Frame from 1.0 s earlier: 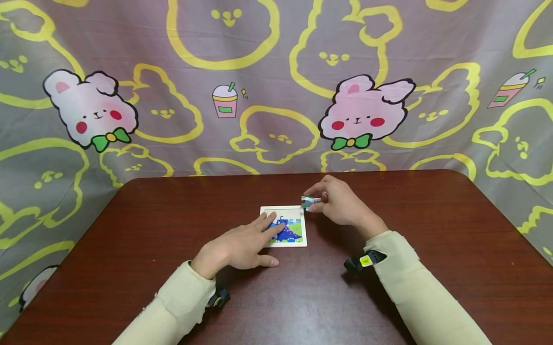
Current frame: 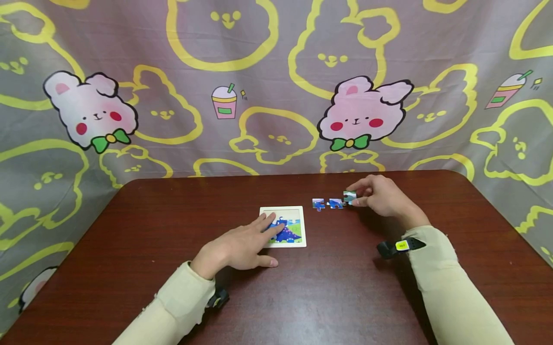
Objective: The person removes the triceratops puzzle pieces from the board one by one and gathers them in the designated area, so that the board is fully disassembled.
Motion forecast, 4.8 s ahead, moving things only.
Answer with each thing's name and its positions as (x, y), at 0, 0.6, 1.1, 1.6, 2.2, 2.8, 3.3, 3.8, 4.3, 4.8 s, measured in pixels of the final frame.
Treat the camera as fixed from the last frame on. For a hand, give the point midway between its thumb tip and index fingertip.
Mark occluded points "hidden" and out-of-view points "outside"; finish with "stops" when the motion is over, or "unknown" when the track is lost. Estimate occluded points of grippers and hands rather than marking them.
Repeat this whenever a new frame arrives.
right hand: (350, 198) (355, 203) (356, 203) (355, 203) (353, 196) (329, 193) (302, 204) (276, 219) (272, 226) (271, 229)

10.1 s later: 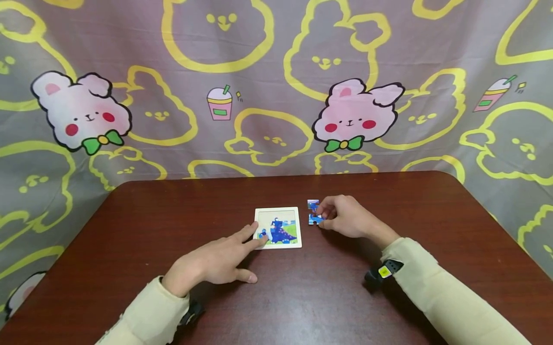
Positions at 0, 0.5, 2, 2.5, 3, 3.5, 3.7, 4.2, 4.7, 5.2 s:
left hand: (262, 258) (261, 258) (276, 252) stops
right hand: (319, 221) (319, 224) (287, 222) (279, 226) stops

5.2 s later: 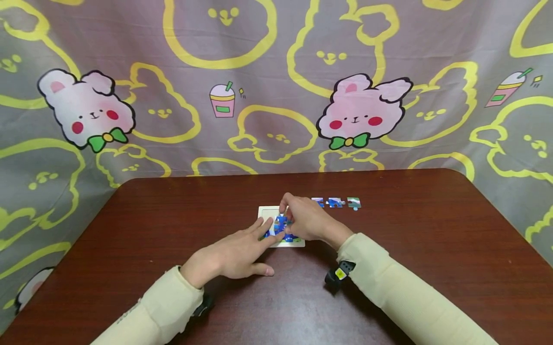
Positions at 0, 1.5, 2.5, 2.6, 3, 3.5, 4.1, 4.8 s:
dark blue puzzle piece: (281, 222) (283, 221) (283, 221) (283, 220) (292, 215) (318, 212) (339, 221) (339, 223)
right hand: (283, 222) (283, 223) (284, 221) (284, 220) (294, 215) (319, 213) (341, 221) (341, 222)

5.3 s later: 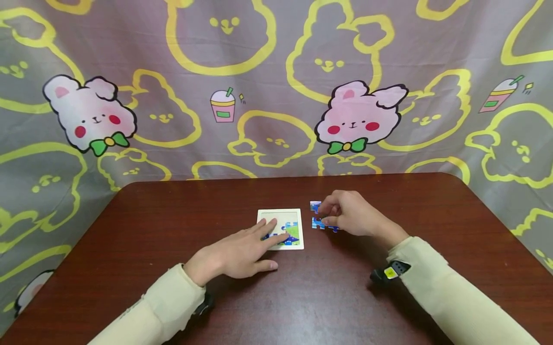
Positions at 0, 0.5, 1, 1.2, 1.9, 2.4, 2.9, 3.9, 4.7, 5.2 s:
lime green and blue puzzle piece: (292, 228) (292, 228) (293, 228) (292, 227) (291, 227) (291, 227) (292, 226) (297, 226) (330, 217) (346, 217)
right hand: (320, 219) (298, 224) (290, 230) (290, 230) (289, 230) (290, 228) (290, 229) (296, 227) (331, 217) (348, 218)

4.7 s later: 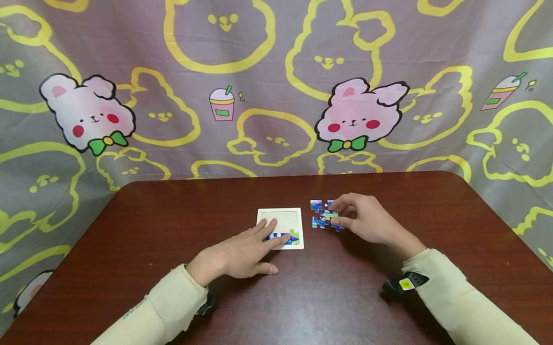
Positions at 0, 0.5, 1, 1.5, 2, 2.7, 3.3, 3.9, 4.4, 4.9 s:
lime green and blue puzzle piece: (330, 217) (346, 216) (358, 223) stops
right hand: (331, 217) (348, 217) (358, 225) (357, 226) (356, 219) (324, 214) (290, 220) (270, 227) (268, 236) (268, 236)

